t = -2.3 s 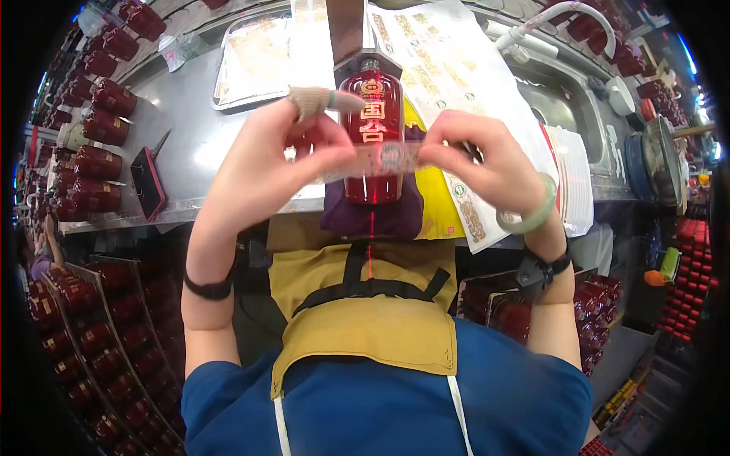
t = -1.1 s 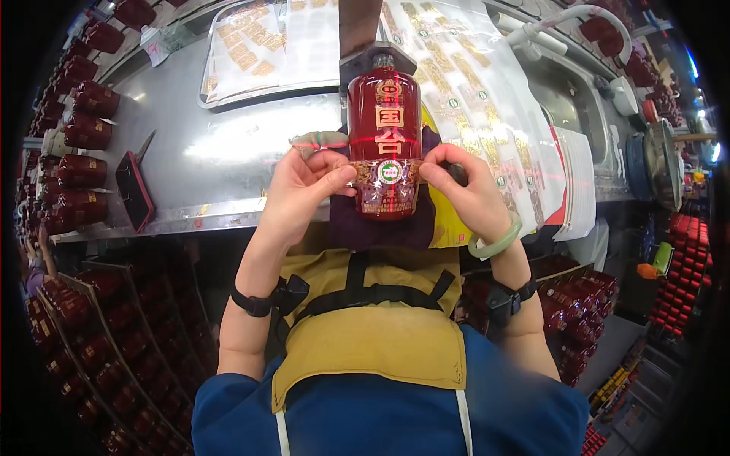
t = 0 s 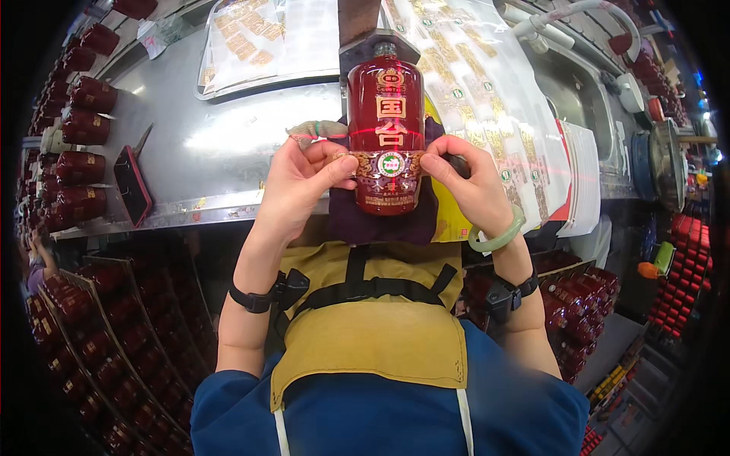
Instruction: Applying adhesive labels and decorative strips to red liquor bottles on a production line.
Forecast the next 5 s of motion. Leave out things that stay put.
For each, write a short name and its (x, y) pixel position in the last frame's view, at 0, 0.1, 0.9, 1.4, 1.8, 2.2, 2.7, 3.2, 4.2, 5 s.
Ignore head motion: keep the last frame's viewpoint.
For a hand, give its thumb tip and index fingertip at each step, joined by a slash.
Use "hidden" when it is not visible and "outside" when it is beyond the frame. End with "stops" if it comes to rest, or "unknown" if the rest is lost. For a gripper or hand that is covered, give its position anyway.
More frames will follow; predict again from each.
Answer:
dark green scraper card: (456, 165) (457, 166) (458, 166) (457, 165) (483, 158) (461, 160) hidden hidden (440, 167) (418, 175)
left hand: (349, 159)/(339, 132) (349, 160)/(339, 133) (350, 161)/(340, 131) (353, 162)/(340, 133) (355, 160)/(336, 134) (353, 157)/(331, 143) (384, 213)/(346, 140) (385, 214)/(341, 146) (374, 198)/(365, 154) (374, 200)/(348, 137)
right hand: (422, 160)/(423, 164) (421, 160)/(423, 164) (421, 160)/(425, 165) (417, 162)/(421, 164) (467, 136)/(484, 117) (466, 147)/(461, 128) (388, 211)/(435, 124) (390, 207)/(428, 121) (396, 167)/(408, 125) (427, 160)/(428, 140)

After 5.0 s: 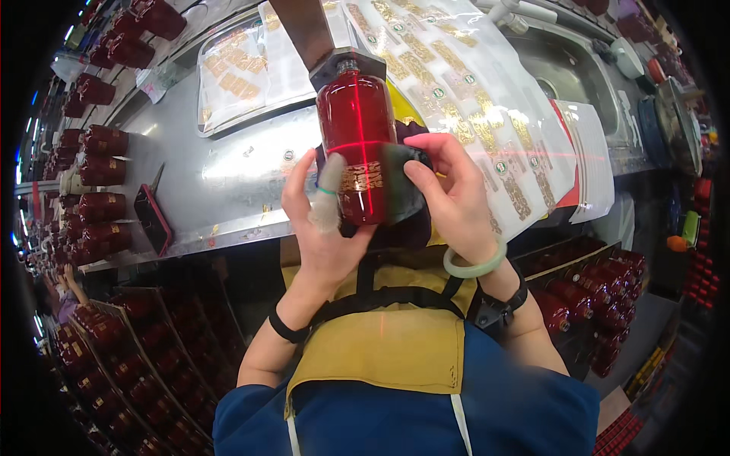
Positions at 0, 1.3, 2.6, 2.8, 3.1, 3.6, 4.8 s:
dark green scraper card: (405, 180) (429, 164) (415, 138) (387, 193) (386, 198) (434, 173) (429, 176)
left hand: (369, 210)/(328, 155) (345, 171)/(336, 137) (348, 184)/(329, 139) (303, 188)/(319, 141) (275, 212)/(314, 141) (376, 232)/(346, 183) (348, 190)/(335, 149)
right hand: (411, 165)/(410, 145) (385, 169)/(398, 136) (424, 138)/(416, 103) (395, 238)/(382, 230) (397, 233)/(380, 222) (433, 169)/(439, 151) (392, 196)/(412, 159)

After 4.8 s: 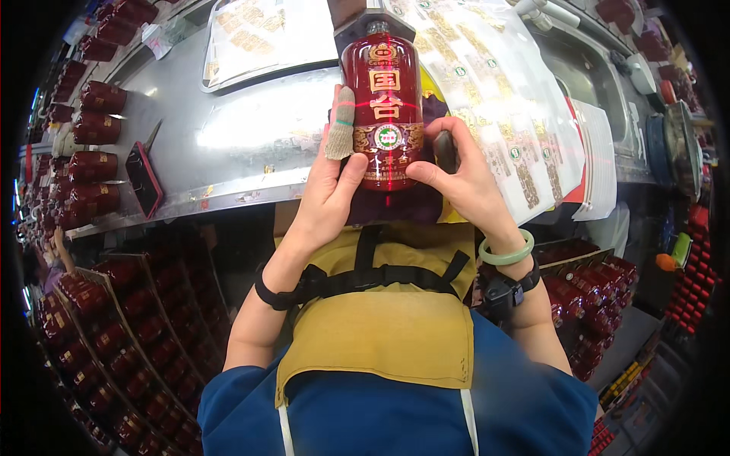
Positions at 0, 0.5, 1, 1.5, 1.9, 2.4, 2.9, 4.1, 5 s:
dark green scraper card: (445, 152) (393, 218) (486, 154) (385, 220) (399, 165) (414, 170) (467, 152) (449, 146) (443, 141)
left hand: (359, 157)/(347, 114) (361, 153)/(351, 109) (407, 222)/(408, 168) (380, 201)/(341, 138) (385, 179)/(349, 106) (391, 173)/(354, 102) (374, 172)/(398, 156) (383, 129)/(341, 85) (374, 124)/(354, 91)
right hand: (406, 167)/(429, 133) (423, 222)/(407, 216) (483, 161)/(498, 146) (418, 223)/(400, 216) (435, 177)/(422, 164) (425, 193)/(406, 184) (460, 157)/(471, 143) (411, 138)/(423, 128) (394, 141)/(417, 134)

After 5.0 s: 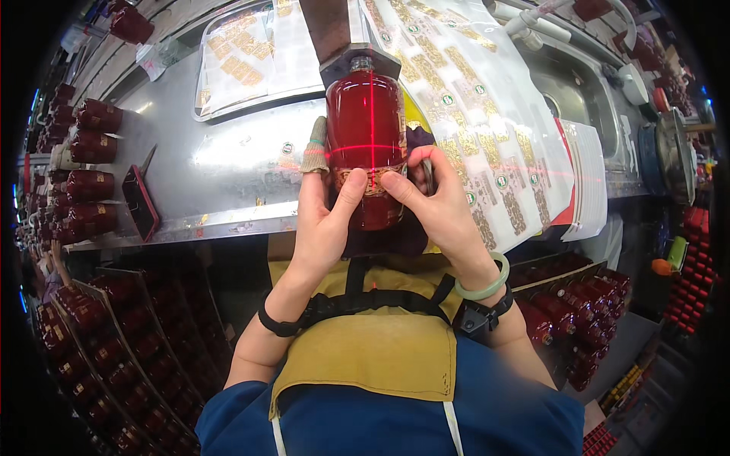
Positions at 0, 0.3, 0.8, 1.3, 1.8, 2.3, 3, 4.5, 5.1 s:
dark green scraper card: (428, 174) (428, 174) (435, 167) (456, 175) (428, 171) (431, 170) hidden (464, 171) (389, 124)
left hand: (358, 163)/(339, 126) (360, 169)/(346, 134) (385, 178)/(336, 126) (380, 226)/(321, 132) (376, 174)/(353, 145) (360, 172)/(331, 129) (347, 173)/(326, 131) (374, 221)/(358, 163) (380, 212)/(326, 146)
right hand: (379, 177)/(402, 167) (379, 178)/(403, 167) (439, 154)/(434, 131) (446, 178)/(464, 146) (389, 172)/(401, 155) (391, 171)/(403, 155) (389, 178)/(403, 156) (474, 176)/(481, 170) (412, 142)/(400, 121)

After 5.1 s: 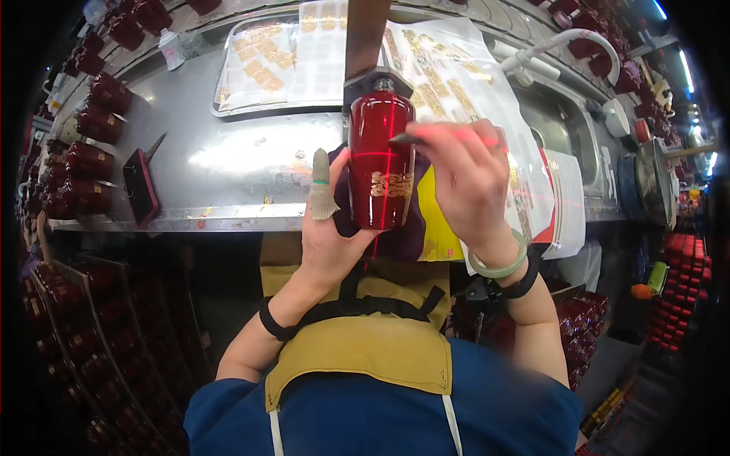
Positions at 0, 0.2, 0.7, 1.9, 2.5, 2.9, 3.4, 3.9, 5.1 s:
gold decorative strip with green emblem: (391, 185) hidden hidden (382, 185) (364, 185) (380, 185) (366, 184) stops
dark green scraper card: (405, 138) (365, 192) hidden (379, 240) (378, 163) (387, 153) (398, 140) (361, 252) (441, 179)
left hand: (383, 219)/(344, 152) (388, 222)/(343, 155) (386, 219)/(328, 148) (381, 212)/(357, 149) (376, 219)/(345, 151) (378, 219)/(348, 151) (382, 226)/(334, 148) (375, 221)/(337, 148) (372, 217)/(345, 149)
right hand: (422, 155)/(416, 136) (385, 197)/(376, 180) (392, 198)/(377, 188) (405, 223)/(394, 220) (415, 160)/(406, 153) (381, 225)/(365, 215) (417, 146)/(407, 130) (390, 240)/(382, 240) (439, 168)/(444, 160)

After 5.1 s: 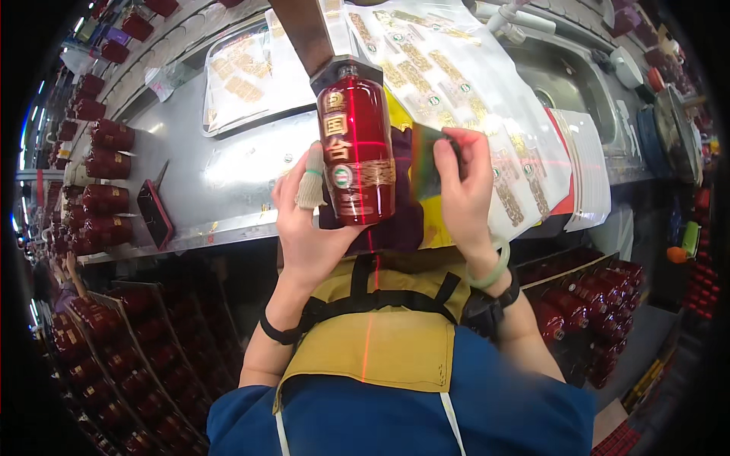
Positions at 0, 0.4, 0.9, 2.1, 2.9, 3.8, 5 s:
gold decorative strip with green emblem: (354, 176) (359, 173) (358, 177) (373, 178) stops
dark green scraper card: (431, 160) (410, 186) (446, 174) (502, 160) (471, 166) (457, 187) (440, 148)
left hand: (365, 209)/(322, 147) (353, 228)/(347, 207) (368, 226)/(299, 148) (370, 214)/(326, 139) (274, 85)/(267, 81) (283, 103)/(269, 90) (315, 142)/(288, 103)
right hand: (426, 148)/(432, 138) (409, 170)/(421, 159) (452, 159)/(460, 153) (486, 145)/(472, 131) (451, 155)/(442, 140) (438, 173)/(426, 160) (399, 146)/(400, 125)

